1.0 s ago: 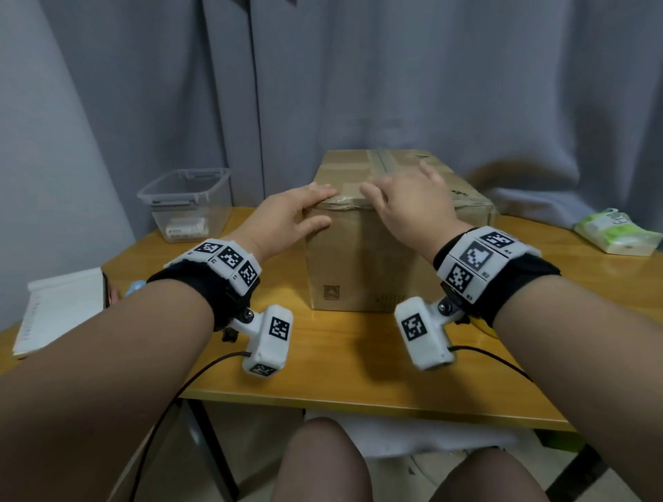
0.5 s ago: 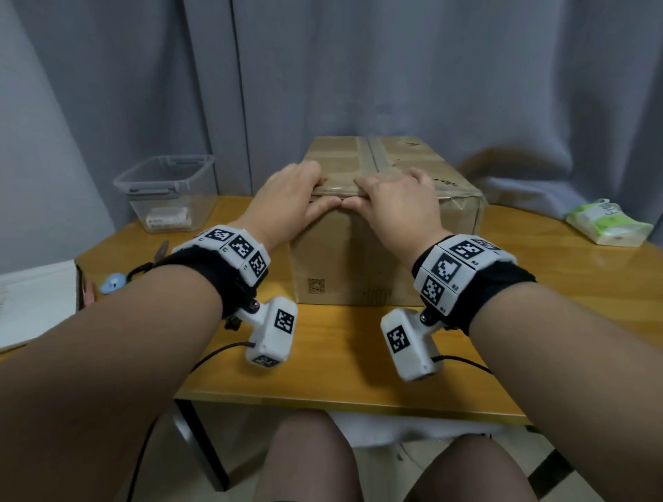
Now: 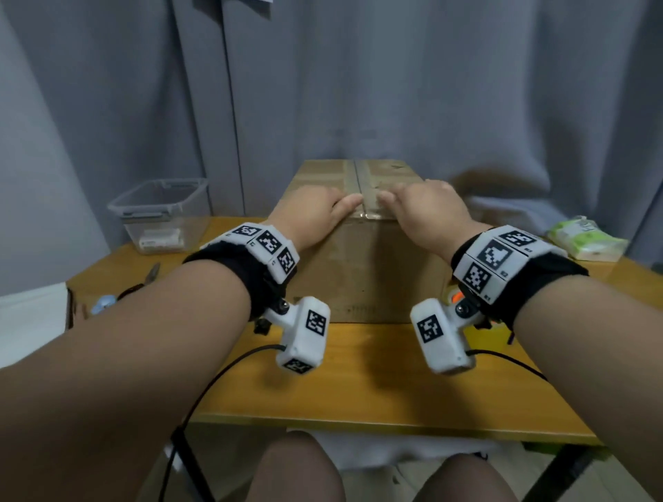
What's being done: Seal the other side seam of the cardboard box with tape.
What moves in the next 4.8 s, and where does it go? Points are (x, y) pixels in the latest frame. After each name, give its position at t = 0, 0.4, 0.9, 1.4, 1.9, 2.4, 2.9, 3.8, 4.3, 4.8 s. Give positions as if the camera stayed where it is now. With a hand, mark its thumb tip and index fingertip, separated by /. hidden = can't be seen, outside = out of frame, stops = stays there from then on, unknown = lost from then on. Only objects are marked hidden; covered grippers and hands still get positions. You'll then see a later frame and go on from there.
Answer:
left hand: (360, 197)/(340, 217) (369, 235)/(353, 197) (403, 214)/(386, 212) (407, 230)/(385, 211) (428, 228)/(410, 203) (448, 219)/(438, 209) (446, 220)/(437, 207) (443, 218)/(430, 211) stops
right hand: (380, 191)/(387, 201) (397, 201)/(408, 219) (427, 188)/(407, 174) (477, 196)/(466, 185) (442, 247)/(465, 220) (481, 256)/(485, 262) (472, 268)/(478, 270) (461, 234)/(450, 231) (439, 231)/(442, 209) (424, 286)/(444, 210)

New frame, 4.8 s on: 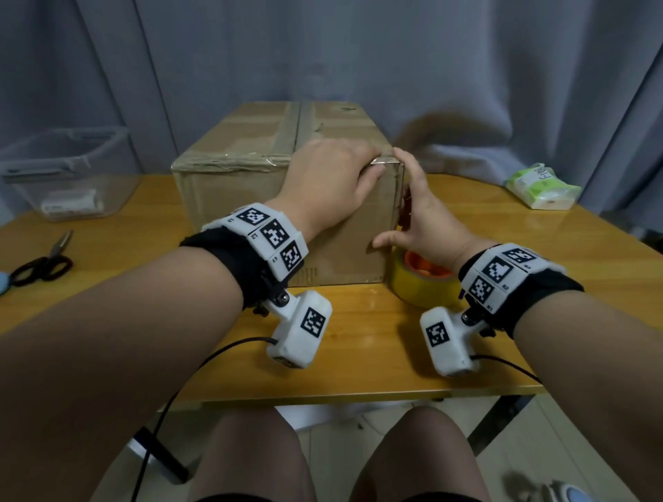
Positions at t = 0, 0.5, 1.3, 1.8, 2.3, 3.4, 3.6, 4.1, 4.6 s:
brown cardboard box: (292, 193) (292, 193) (292, 193) (295, 196) (289, 208) (282, 202) (291, 191) (291, 169) (290, 159)
blue and orange tape dispenser with tape roll: (423, 272) (423, 272) (423, 272) (423, 272) (423, 272) (508, 213) (467, 190) (467, 215) (446, 214)
left hand: (384, 161)/(381, 153) (378, 189)/(370, 153) (355, 164)/(343, 151) (231, 174)/(217, 147) (300, 207)/(307, 155) (306, 204)/(278, 158) (371, 189)/(321, 162) (383, 165)/(368, 130) (375, 153)/(369, 120)
right hand: (371, 243)/(392, 154) (385, 203)/(394, 194) (376, 164)/(374, 146) (384, 157)/(379, 145) (351, 129)/(346, 148) (453, 217)/(478, 234) (427, 195)/(452, 209) (432, 232)/(449, 238) (409, 149)/(396, 120)

